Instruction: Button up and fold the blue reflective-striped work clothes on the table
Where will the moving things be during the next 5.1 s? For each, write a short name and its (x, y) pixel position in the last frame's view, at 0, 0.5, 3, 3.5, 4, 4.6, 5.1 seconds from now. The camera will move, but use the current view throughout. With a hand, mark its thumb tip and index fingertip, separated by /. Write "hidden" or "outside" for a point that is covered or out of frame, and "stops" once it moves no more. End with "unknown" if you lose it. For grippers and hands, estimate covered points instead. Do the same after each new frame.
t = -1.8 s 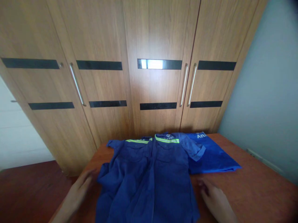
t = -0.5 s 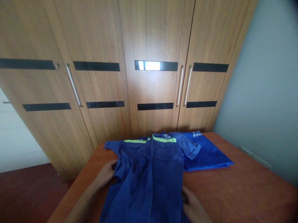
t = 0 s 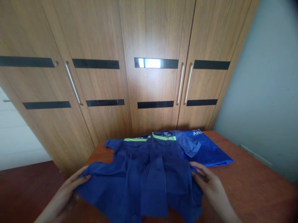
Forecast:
blue work shirt with reflective stripes: (148, 172) (150, 178) (150, 177) (151, 176) stops
left hand: (93, 175)/(95, 165) (98, 204)/(100, 199) unknown
right hand: (193, 171)/(190, 164) (198, 183)/(193, 183) (182, 185)/(177, 177) outside/(161, 191) (186, 215)/(169, 190) (194, 184)/(185, 184) (167, 201)/(167, 195)

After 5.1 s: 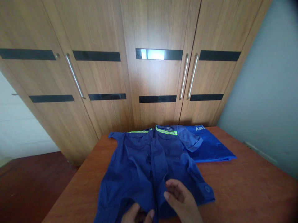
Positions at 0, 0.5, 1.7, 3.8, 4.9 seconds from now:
right hand: (166, 192)/(167, 187) (160, 193)/(157, 196) (157, 198)/(151, 194) (156, 190)/(160, 202) (160, 174)/(161, 170)

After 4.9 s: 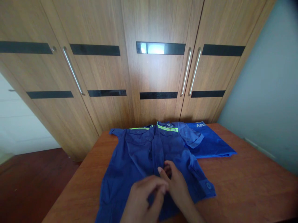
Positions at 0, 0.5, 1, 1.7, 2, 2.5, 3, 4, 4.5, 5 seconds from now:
blue work shirt with reflective stripes: (154, 167) (155, 168) (155, 167) (152, 164) (153, 163) (151, 163) (150, 163) (150, 162) (151, 163) (151, 164)
left hand: (164, 186)/(171, 193) (145, 185)/(149, 177) (147, 165)/(148, 165) (146, 160)/(150, 159) (147, 162)/(151, 160) (146, 164)/(149, 163) (145, 165)/(150, 164) (148, 163)/(148, 165) (150, 168)/(153, 167) (148, 155)/(153, 154)
right hand: (161, 170)/(162, 166) (166, 170)/(164, 172) (161, 165)/(159, 163) (148, 168)/(144, 170) (153, 164)/(151, 164) (152, 168)/(148, 165) (149, 167)/(146, 161) (151, 164)/(151, 169) (152, 163)/(154, 170) (157, 145)/(158, 149)

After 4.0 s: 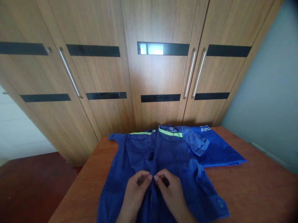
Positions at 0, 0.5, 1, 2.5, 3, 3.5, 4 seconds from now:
left hand: (153, 175)/(152, 177) (154, 181)/(157, 178) (152, 167)/(158, 164) (150, 154)/(149, 156) (154, 152)/(153, 152) (154, 156)/(157, 155) (153, 158)/(156, 158)
right hand: (156, 176)/(155, 182) (157, 175)/(159, 183) (161, 154)/(162, 157) (162, 151)/(160, 152) (158, 153)/(157, 153) (157, 158)/(158, 157) (154, 160)/(153, 152)

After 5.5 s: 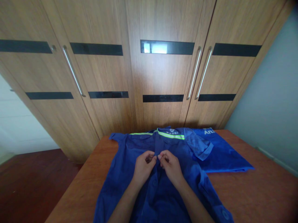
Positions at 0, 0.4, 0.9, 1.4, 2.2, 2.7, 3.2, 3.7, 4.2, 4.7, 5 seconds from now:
left hand: (157, 157)/(156, 157) (158, 157)/(157, 157) (160, 166)/(165, 165) (157, 158)/(161, 158) (159, 150)/(159, 148) (155, 138)/(155, 138) (156, 148)/(158, 146) (154, 152)/(154, 151) (154, 154)/(156, 154) (154, 156)/(158, 155) (154, 154)/(155, 152)
right hand: (159, 155)/(159, 158) (160, 154)/(161, 158) (164, 153)/(165, 157) (167, 153)/(163, 144) (169, 152)/(166, 144) (169, 142)/(166, 140) (161, 149)/(159, 144) (158, 155)/(156, 152) (158, 160)/(156, 153) (157, 162)/(156, 153) (155, 164)/(154, 150)

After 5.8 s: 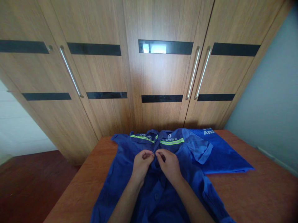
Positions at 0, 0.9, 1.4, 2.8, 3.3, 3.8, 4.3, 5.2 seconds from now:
left hand: (155, 155)/(154, 155) (164, 169)/(169, 166) (155, 146)/(158, 144) (154, 148)/(157, 146) (154, 151)/(158, 149) (156, 150)/(159, 149) (156, 151)/(160, 151) (159, 151)/(159, 152)
right hand: (158, 154)/(155, 155) (164, 149)/(164, 150) (169, 146)/(169, 145) (163, 154)/(159, 147) (166, 151)/(165, 145) (163, 156)/(158, 150) (161, 157)/(158, 150) (161, 154)/(160, 152)

